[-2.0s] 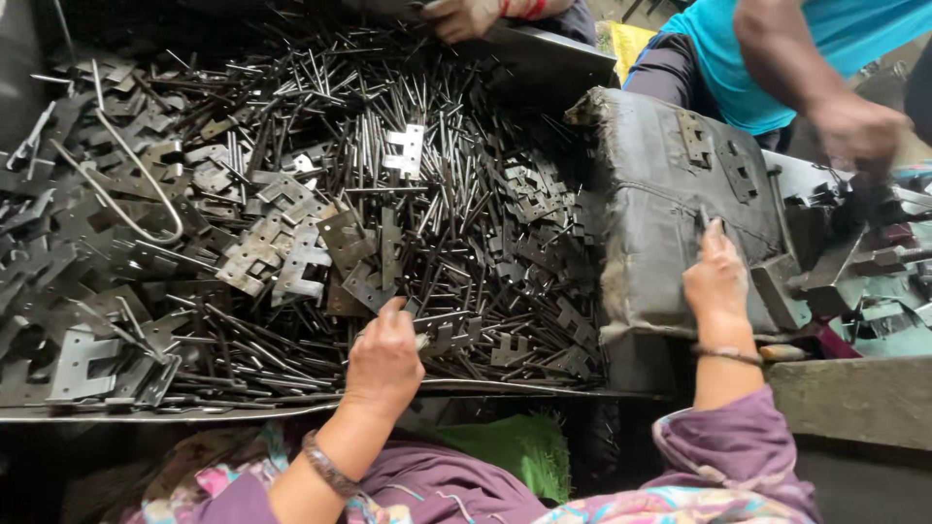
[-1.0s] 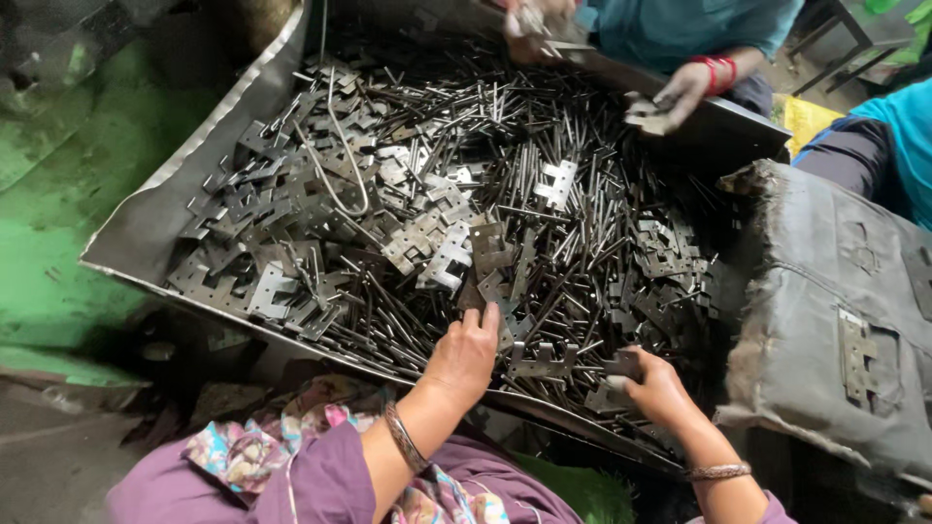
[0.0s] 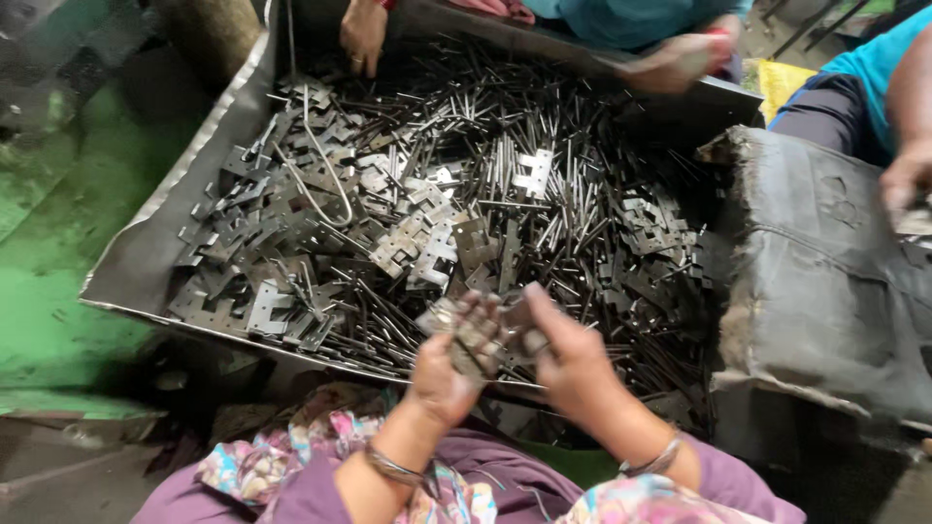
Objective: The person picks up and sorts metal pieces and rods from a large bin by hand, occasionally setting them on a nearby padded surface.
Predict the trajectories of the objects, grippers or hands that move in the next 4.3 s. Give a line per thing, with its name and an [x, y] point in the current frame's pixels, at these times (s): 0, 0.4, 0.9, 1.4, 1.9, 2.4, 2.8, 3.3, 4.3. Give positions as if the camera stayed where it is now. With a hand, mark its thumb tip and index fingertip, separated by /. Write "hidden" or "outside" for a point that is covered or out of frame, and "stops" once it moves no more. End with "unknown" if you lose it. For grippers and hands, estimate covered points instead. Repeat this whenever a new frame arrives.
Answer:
notched metal hinge plate: [459, 332] [498, 320] [456, 340] [460, 374] [488, 316] [873, 294] [861, 323] [861, 323] hidden
notched metal hinge plate: [517, 314] [537, 304] [473, 322] [479, 373] hidden hidden hidden hidden hidden
notched metal hinge plate: hidden hidden hidden hidden hidden [435, 265] [416, 282] [491, 346] [551, 310]
notched metal hinge plate: hidden hidden hidden hidden hidden hidden hidden [625, 353] [583, 325]
left hand: [455, 315]/[472, 298] [498, 316]/[517, 297] [468, 314]/[474, 302] [479, 359]/[488, 341] [490, 332]/[497, 298] [424, 283]/[441, 266] [404, 272]/[421, 270] [470, 351]/[469, 341] [556, 342]/[545, 308]
right hand: [531, 344]/[526, 291] [555, 339]/[553, 289] [557, 362]/[515, 318] [530, 386]/[503, 379] [520, 368]/[504, 305] [873, 317]/[888, 264] [622, 388]/[608, 356] [641, 356]/[638, 343] [593, 331]/[586, 296]

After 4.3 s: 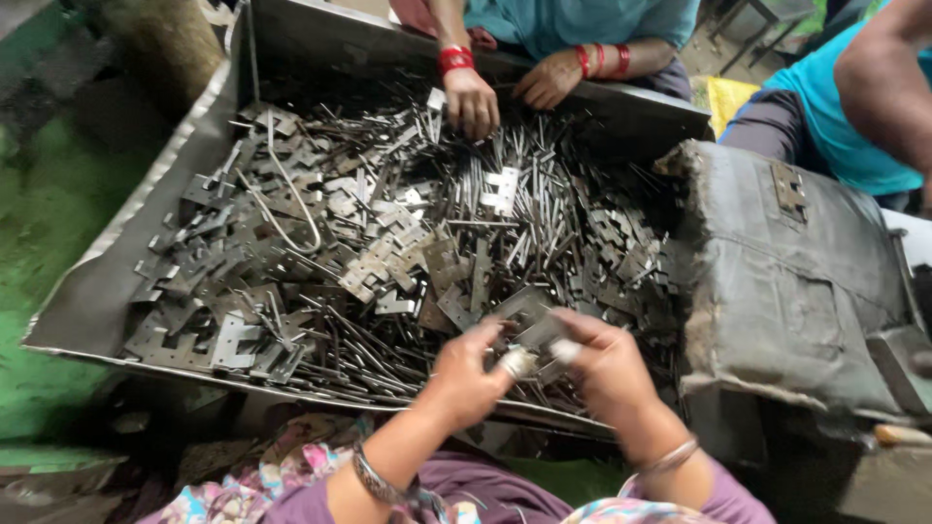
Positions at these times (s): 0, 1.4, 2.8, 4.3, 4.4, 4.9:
notched metal hinge plate: [518, 323] [813, 305] hidden hidden hidden hidden
notched metal hinge plate: hidden [310, 316] [377, 326] [799, 327] [799, 327] hidden
notched metal hinge plate: hidden hidden hidden [440, 274] [400, 263] [399, 331]
left hand: [520, 359]/[510, 325] [275, 297]/[288, 266] [390, 332]/[387, 320] [451, 296]/[444, 281] [428, 274]/[432, 270] [401, 298]/[416, 300]
right hand: [557, 346]/[550, 311] [663, 407]/[641, 389] [535, 296]/[524, 286] [600, 290]/[617, 256] [495, 332]/[508, 264] [534, 273]/[530, 251]

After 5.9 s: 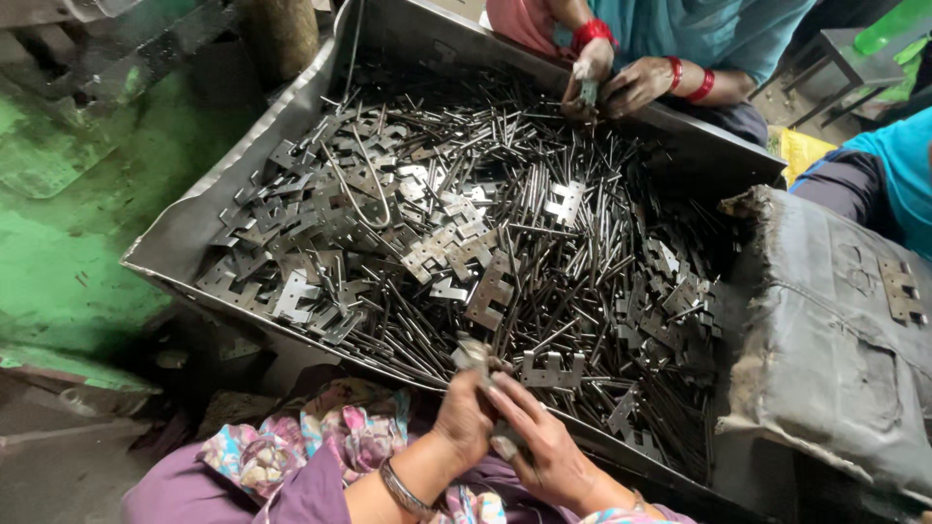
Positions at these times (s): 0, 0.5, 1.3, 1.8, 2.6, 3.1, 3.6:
notched metal hinge plate: [484, 378] [838, 309] [834, 375] hidden hidden hidden hidden
notched metal hinge plate: hidden [437, 291] [369, 259] [468, 341] [438, 342] [702, 312] [851, 375]
notched metal hinge plate: hidden hidden hidden [601, 381] [538, 333] hidden hidden
thin metal rod: hidden hidden [599, 390] [585, 377] hidden hidden hidden
left hand: [469, 351]/[487, 350] [462, 325]/[473, 305] [399, 271]/[404, 267] [455, 362]/[451, 349] [452, 329]/[458, 310] [448, 323]/[451, 284] [423, 304]/[433, 292]
right hand: [509, 437]/[503, 395] [838, 340]/[854, 313] [632, 421]/[615, 408] [627, 378]/[609, 373] [550, 358]/[550, 315] [712, 349]/[713, 314] [697, 342]/[701, 311]

